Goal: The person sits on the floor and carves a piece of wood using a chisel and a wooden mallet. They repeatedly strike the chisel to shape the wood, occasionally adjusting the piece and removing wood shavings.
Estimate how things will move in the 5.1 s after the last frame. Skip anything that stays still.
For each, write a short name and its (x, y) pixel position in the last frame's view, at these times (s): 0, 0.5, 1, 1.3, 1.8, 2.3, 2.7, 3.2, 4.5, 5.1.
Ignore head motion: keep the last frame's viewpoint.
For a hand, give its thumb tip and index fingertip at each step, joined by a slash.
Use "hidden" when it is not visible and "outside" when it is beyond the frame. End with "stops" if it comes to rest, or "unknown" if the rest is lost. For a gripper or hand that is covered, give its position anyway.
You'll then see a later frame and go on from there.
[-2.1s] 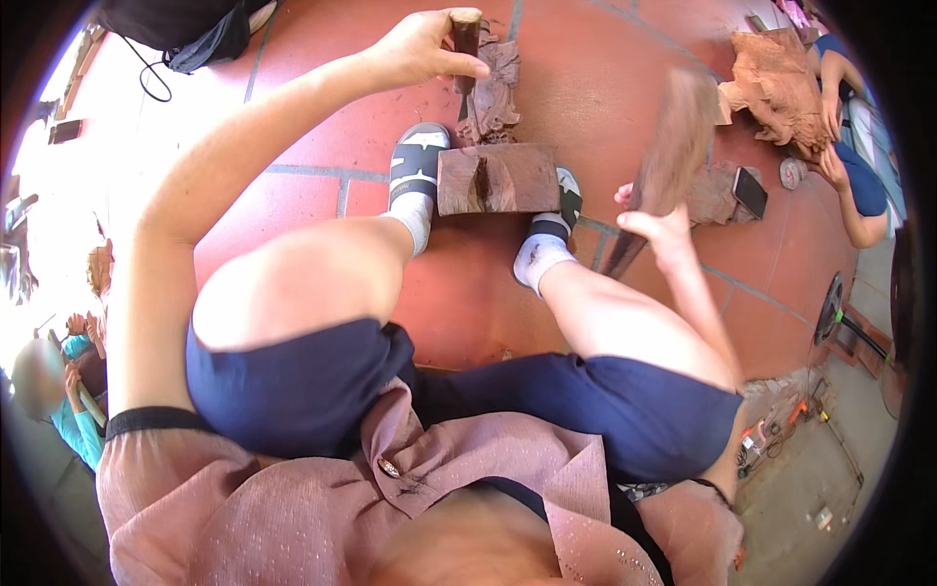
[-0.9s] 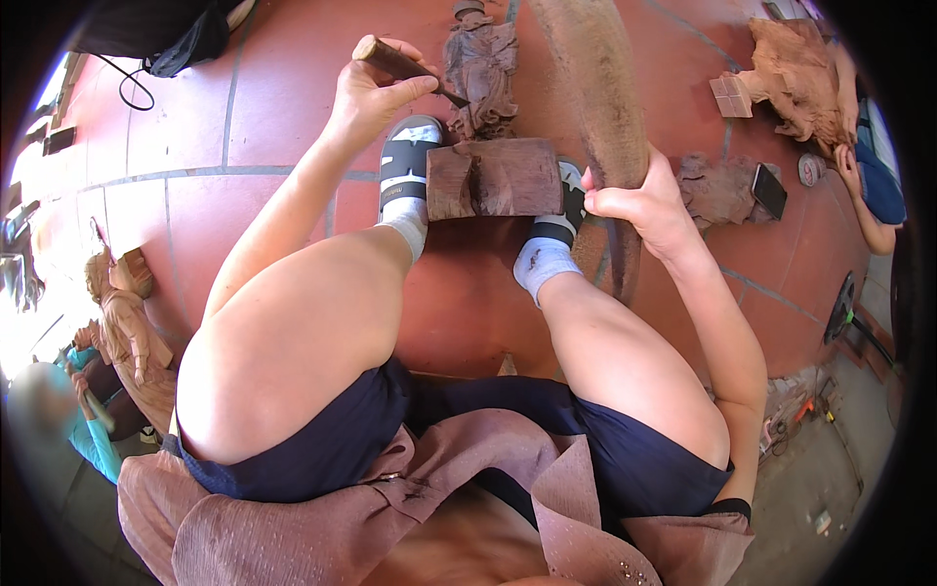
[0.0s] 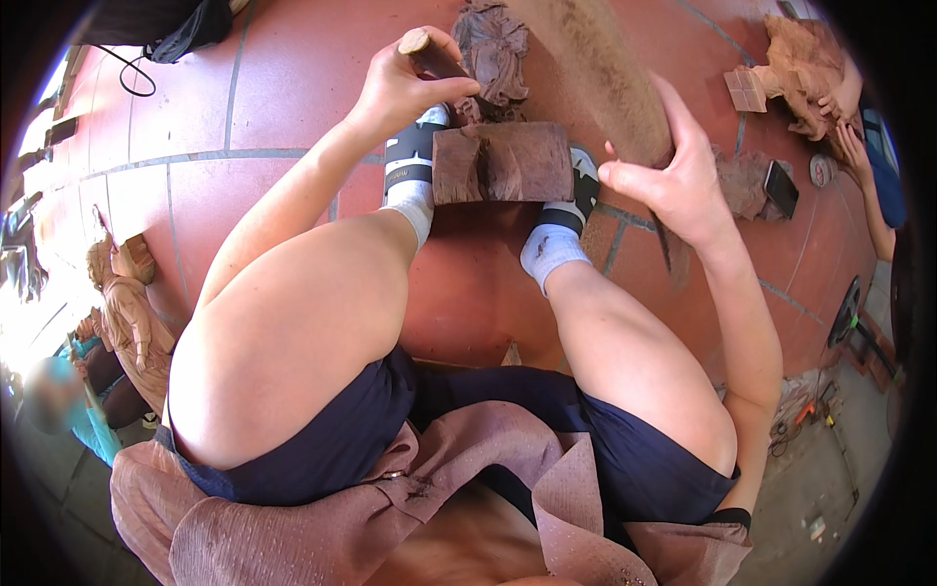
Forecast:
dark-handled carving chisel: (444, 69) (470, 83) (467, 63) (471, 65) (467, 66) (448, 66) (459, 67) (488, 67) (506, 76) (469, 70)
long wooden club mallet: (618, 103) (600, 73) (662, 48) (647, 46) (617, 60) (608, 75) (669, 84) (628, 64) (667, 102) (656, 105)
left hand: (468, 87)/(457, 60) (499, 106)/(493, 74) (491, 85)/(477, 58) (493, 88)/(477, 61) (498, 95)/(490, 64) (472, 80)/(465, 54) (476, 85)/(473, 57) (497, 92)/(498, 65) (514, 93)/(522, 70) (487, 92)/(490, 68)
right hand: (613, 162)/(616, 78) (661, 123)/(624, 29) (652, 80)/outside (649, 81)/outside (664, 125)/(638, 20) (655, 146)/(635, 39) (656, 115)/(671, 1) (665, 124)/(630, 11) (677, 142)/(687, 46) (662, 161)/(679, 67)

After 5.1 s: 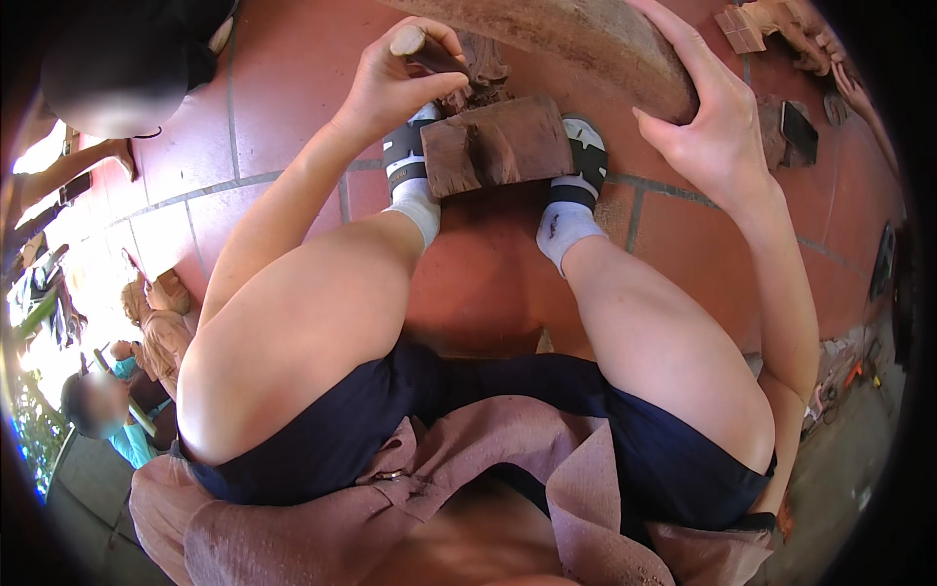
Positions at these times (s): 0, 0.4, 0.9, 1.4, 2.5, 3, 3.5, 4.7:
dark-handled carving chisel: (436, 59) (467, 76) (466, 68) (433, 58) (457, 56) (409, 32) (429, 65) (422, 55)
long wooden club mallet: (622, 47) (618, 48) (595, 49) (590, 49) (597, 28) (617, 34) (596, 40) (557, 15)
left hand: (460, 76)/(456, 52) (480, 93)/(489, 67) (476, 75)/(479, 54) (455, 75)/(455, 53) (476, 72)/(481, 41) (417, 44)/(410, 10) (450, 82)/(453, 42) (440, 73)/(442, 48)
right hand: (648, 109)/outside (649, 100)/(638, 3) (676, 97)/(619, 6) (647, 108)/(626, 14) (669, 71)/outside (649, 83)/outside (647, 91)/outside (624, 66)/outside

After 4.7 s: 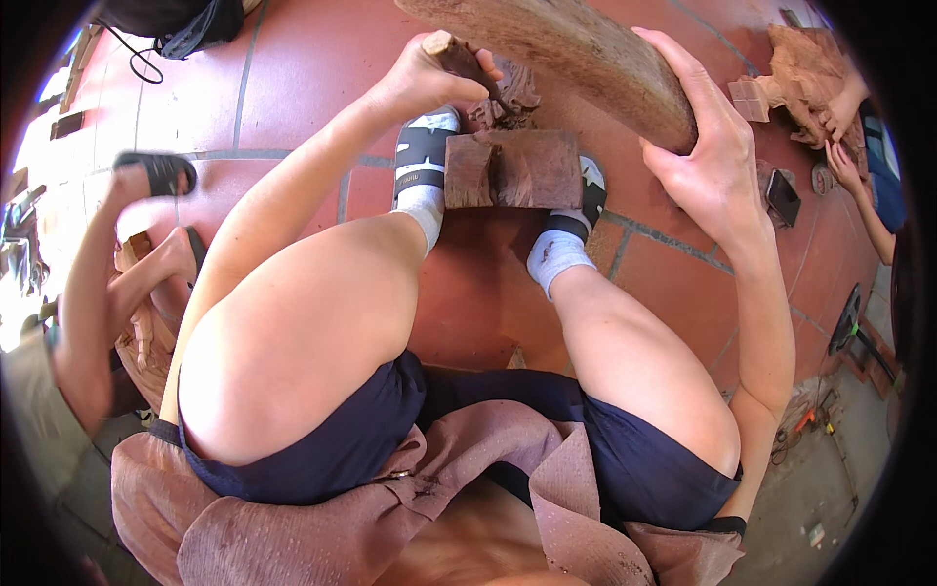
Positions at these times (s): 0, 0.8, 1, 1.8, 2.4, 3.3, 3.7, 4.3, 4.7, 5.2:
dark-handled carving chisel: (470, 70) (481, 69) (479, 74) (502, 60) (549, 64) (560, 37) (558, 56) (559, 82) (589, 94) (579, 81)
long wooden club mallet: (622, 76) (595, 53) (602, 58) (670, 108) (717, 135) (708, 151) (706, 151) (714, 149) (675, 121) (672, 129)
left hand: (482, 92)/(491, 69) (494, 104)/(499, 78) (494, 106)/(496, 79) (515, 82)/(522, 62) (547, 93)/(559, 78) (563, 63)/(578, 35) (554, 84)/(571, 61) (553, 97)/(580, 78) (581, 122)/(607, 105) (573, 113)/(604, 85)
right hand: (662, 132)/(646, 30) (656, 113)/(607, 13) (660, 110)/(601, 11) (671, 158)/(698, 68) (697, 165)/(742, 93) (692, 192)/(729, 126) (693, 193)/(730, 124) (690, 189)/(739, 126) (703, 186)/(734, 122) (668, 184)/(703, 133)

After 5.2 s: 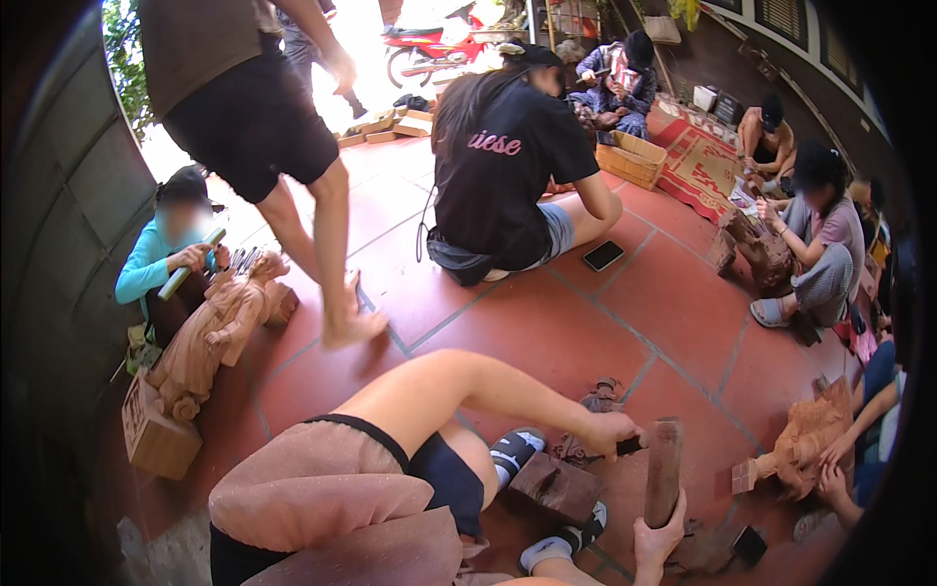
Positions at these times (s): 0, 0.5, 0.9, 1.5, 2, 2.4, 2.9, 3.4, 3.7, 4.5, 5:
dark-handled carving chisel: (622, 445) (658, 457) (647, 476) (644, 493) (631, 495) (624, 483) (623, 480) (639, 427) (606, 419) (595, 416) (585, 411)
long wooden club mallet: (663, 483) (690, 517) (682, 532) (659, 540) (646, 563) (641, 562) (642, 546) (637, 541) (639, 532) (668, 491) (669, 485)
left hand: (609, 462)/(635, 451) (656, 472)/(669, 457) (655, 491)/(657, 477) (647, 510)/(658, 496) (647, 522)/(652, 505) (639, 510)/(640, 493) (637, 502)/(638, 487) (676, 404)/(675, 405) (624, 404)/(630, 391) (588, 443)/(597, 434) (584, 442)/(592, 432)
right hand: (647, 518)/(682, 486) (649, 520)/(682, 510) (640, 527)/(680, 527) (614, 554)/(634, 546) (598, 575)/(611, 570) (590, 574)/(603, 570) (602, 560)/(632, 555) (594, 557)/(623, 552) (595, 545)/(622, 536) (643, 510)/(670, 466) (646, 497)/(679, 462)

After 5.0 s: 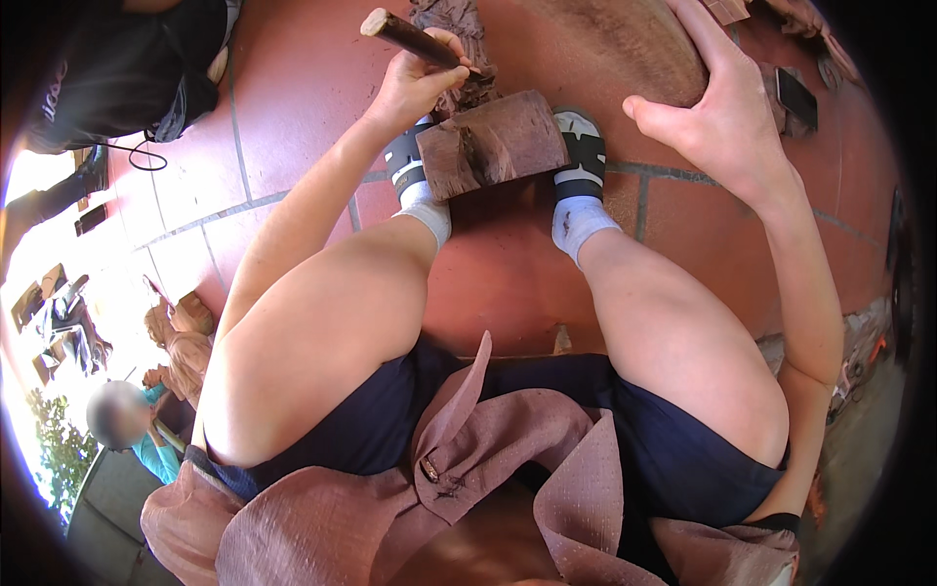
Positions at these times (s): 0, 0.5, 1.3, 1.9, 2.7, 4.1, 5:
dark-handled carving chisel: (422, 45) (428, 53) (445, 43) (459, 54) (458, 40) (422, 43) (443, 37)
long wooden club mallet: (651, 56) (606, 44) (589, 24) (583, 25) (603, 21) (612, 43) (632, 35)
left hand: (466, 73)/(462, 55) (468, 79)/(467, 64) (474, 71)/(476, 56) (475, 71)/(481, 49) (474, 60)/(479, 36) (440, 56)/(424, 23) (465, 57)/(452, 27)
right hand: (628, 99)/(632, 6) (620, 105)/(614, 3) (630, 60)/outside (634, 73)/outside (655, 71)/outside (641, 105)/outside (630, 78)/outside

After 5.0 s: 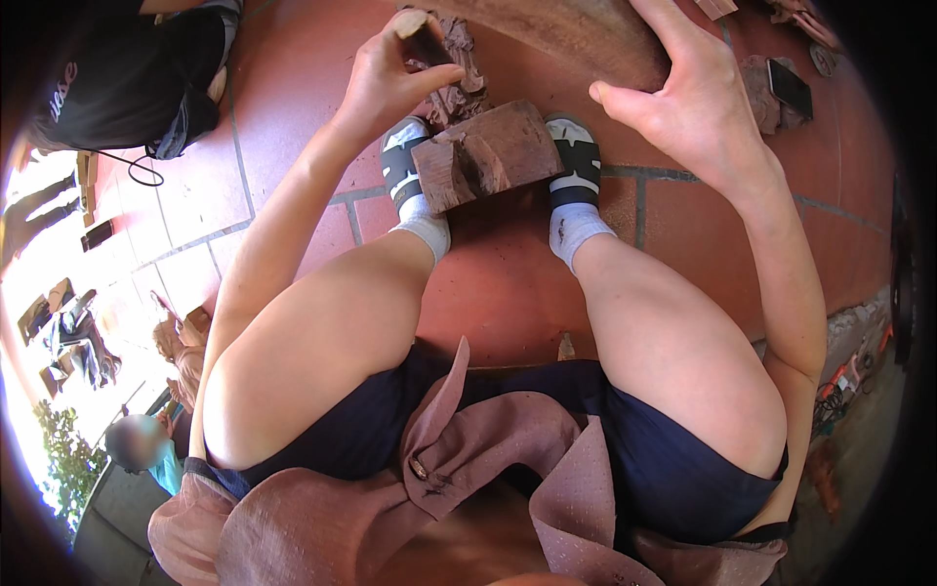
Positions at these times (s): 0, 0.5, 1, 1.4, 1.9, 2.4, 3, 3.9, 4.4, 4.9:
dark-handled carving chisel: (430, 51) (445, 48) (443, 48) (456, 63) (407, 45) (428, 60) (470, 52) (483, 45) (492, 47) (448, 49)
long wooden club mallet: (608, 37) (583, 24) (608, 27) (584, 32) (596, 40) (615, 52) (646, 63) (625, 48) (614, 45) (596, 41)
left hand: (453, 70)/(438, 40) (463, 74)/(455, 39) (468, 78)/(458, 41) (477, 87)/(471, 56) (429, 68)/(431, 30) (442, 79)/(443, 51) (472, 79)/(490, 48) (479, 70)/(494, 44) (492, 70)/(512, 43) (462, 75)/(465, 48)
right hand: (610, 81)/outside (627, 67)/outside (632, 71)/outside (640, 86)/outside (635, 96)/outside (639, 101)/outside (666, 113)/(647, 12) (648, 106)/outside (656, 106)/(633, 12) (644, 110)/(625, 9)

